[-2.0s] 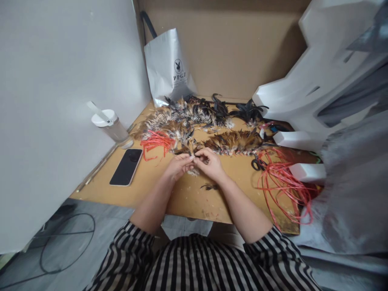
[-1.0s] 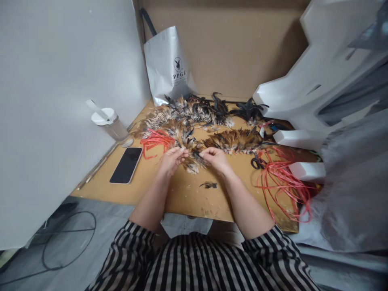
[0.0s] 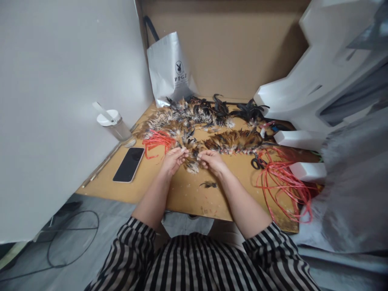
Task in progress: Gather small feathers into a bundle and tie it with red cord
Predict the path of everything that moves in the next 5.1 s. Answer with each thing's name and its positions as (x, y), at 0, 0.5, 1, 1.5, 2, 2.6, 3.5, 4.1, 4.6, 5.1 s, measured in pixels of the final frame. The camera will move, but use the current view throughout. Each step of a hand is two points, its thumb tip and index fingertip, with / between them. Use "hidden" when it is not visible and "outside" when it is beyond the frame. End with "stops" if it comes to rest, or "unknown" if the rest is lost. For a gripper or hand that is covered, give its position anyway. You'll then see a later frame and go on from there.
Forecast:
small bundle of brown feathers: (184, 144) (193, 150) (192, 150) (194, 150) (185, 145) (182, 143) (191, 148) (192, 149) (193, 150) (180, 142)
left hand: (185, 150)/(185, 150) (196, 157)/(196, 158) (194, 157)/(194, 157) (196, 158)/(197, 159) (189, 152)/(188, 154) (185, 150)/(184, 150) (191, 154)/(191, 153) (194, 155)/(192, 157) (194, 156)/(193, 157) (183, 150)/(183, 148)
right hand: (198, 156)/(199, 157) (197, 153)/(199, 155) (196, 155)/(197, 156) (196, 155)/(198, 157) (196, 157)/(197, 159) (198, 169)/(197, 170) (196, 156)/(196, 156) (193, 157)/(193, 159) (194, 157)/(196, 159) (196, 163)/(196, 164)

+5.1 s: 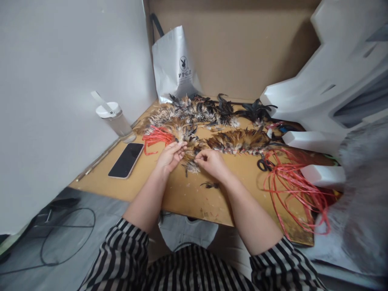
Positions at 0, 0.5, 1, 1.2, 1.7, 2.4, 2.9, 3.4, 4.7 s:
small bundle of brown feathers: (181, 137) (180, 136) (179, 136) (179, 136) (185, 140) (193, 147) (193, 146) (194, 146) (182, 139)
left hand: (184, 145)/(183, 144) (182, 145)/(182, 143) (182, 144)/(181, 143) (182, 144)/(181, 143) (188, 148)/(187, 147) (196, 153)/(193, 156) (195, 152)/(195, 152) (196, 153)/(193, 154) (186, 146)/(184, 147)
right hand: (197, 160)/(197, 161) (196, 166)/(196, 168) (193, 169)/(193, 169) (198, 161)/(197, 163) (201, 148)/(202, 150) (196, 156)/(197, 158) (200, 149)/(200, 149) (196, 151)/(197, 149) (192, 170)/(193, 169)

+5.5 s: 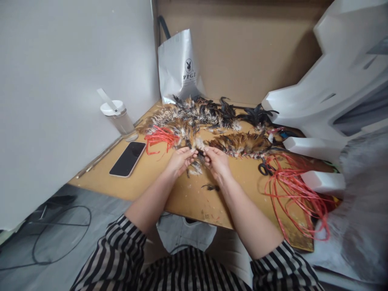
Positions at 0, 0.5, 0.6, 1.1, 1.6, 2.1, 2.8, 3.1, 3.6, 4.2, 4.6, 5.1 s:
small bundle of brown feathers: (192, 142) (194, 145) (195, 145) (194, 142) (195, 143) (194, 143) (198, 145) (197, 145) (200, 146) (198, 144) (186, 137) (185, 137)
left hand: (195, 151)/(193, 151) (198, 152)/(197, 152) (198, 151)/(197, 152) (198, 151)/(196, 154) (198, 151)/(195, 154) (198, 152)/(197, 153) (200, 154)/(198, 156) (200, 153)/(199, 154) (201, 155)/(200, 156) (199, 152)/(198, 154) (189, 146)/(189, 146) (187, 145)/(187, 145)
right hand: (204, 148)/(205, 150) (200, 150)/(201, 151) (200, 151)/(201, 151) (200, 151)/(200, 151) (199, 151)/(199, 153) (201, 151)/(201, 152) (198, 154)/(200, 155) (202, 151)/(204, 153) (202, 151)/(203, 153) (208, 149)/(210, 140) (207, 149)/(206, 148) (195, 228)/(188, 231)

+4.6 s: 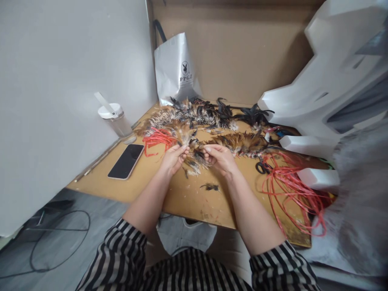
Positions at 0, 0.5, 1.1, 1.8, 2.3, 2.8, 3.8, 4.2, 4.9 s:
small bundle of brown feathers: (184, 138) (183, 138) (187, 140) (188, 142) (189, 142) (192, 143) (191, 146) (193, 146) (196, 145)
left hand: (188, 147)/(187, 147) (186, 146)/(185, 146) (191, 150)/(190, 151) (192, 150)/(190, 151) (193, 151)/(191, 152) (195, 152)/(194, 152) (193, 152)/(195, 150) (195, 153)/(196, 154) (200, 157)/(201, 158)
right hand: (205, 150)/(204, 148) (195, 228)/(188, 231) (199, 166)/(199, 169) (207, 196)/(197, 187) (208, 193)/(199, 179) (196, 147)/(197, 150) (193, 155)/(193, 145) (194, 157)/(194, 151) (196, 151)/(201, 157)

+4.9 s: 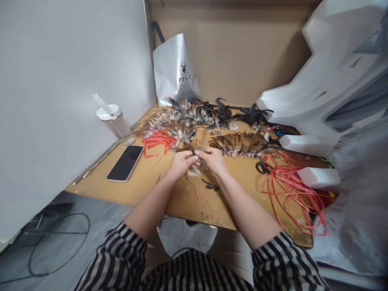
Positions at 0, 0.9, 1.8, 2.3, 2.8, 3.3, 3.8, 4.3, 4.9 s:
small bundle of brown feathers: (196, 145) (181, 138) (187, 141) (193, 147) (186, 141) (177, 137) (180, 138) (193, 149) (190, 144)
left hand: (200, 158)/(200, 159) (185, 145)/(186, 146) (190, 149)/(191, 150) (196, 154)/(197, 156) (190, 148)/(190, 149) (181, 143)/(182, 143) (184, 146)/(185, 146) (194, 156)/(196, 154) (195, 152)/(194, 156)
right hand: (196, 151)/(200, 157) (196, 163)/(195, 165) (199, 151)/(201, 152) (197, 149)/(198, 150) (194, 154)/(194, 155) (189, 176)/(190, 177) (197, 154)/(199, 156) (197, 151)/(197, 152) (196, 152)/(196, 153)

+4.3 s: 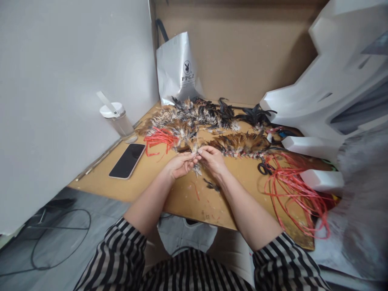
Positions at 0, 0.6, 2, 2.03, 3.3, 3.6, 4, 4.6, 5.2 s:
left hand: (196, 155)/(198, 154) (196, 152)/(195, 155) (197, 156)/(198, 156) (197, 156)/(198, 156) (202, 159)/(201, 162) (196, 152)/(197, 154) (196, 154)/(199, 153) (201, 158)/(201, 161) (202, 159)/(203, 162)
right hand: (199, 150)/(199, 152) (198, 151)/(198, 152) (200, 154)/(203, 157) (201, 154)/(203, 157) (199, 153)/(202, 156) (196, 155)/(198, 148) (197, 156)/(196, 147) (198, 154)/(199, 157) (198, 152)/(203, 159)

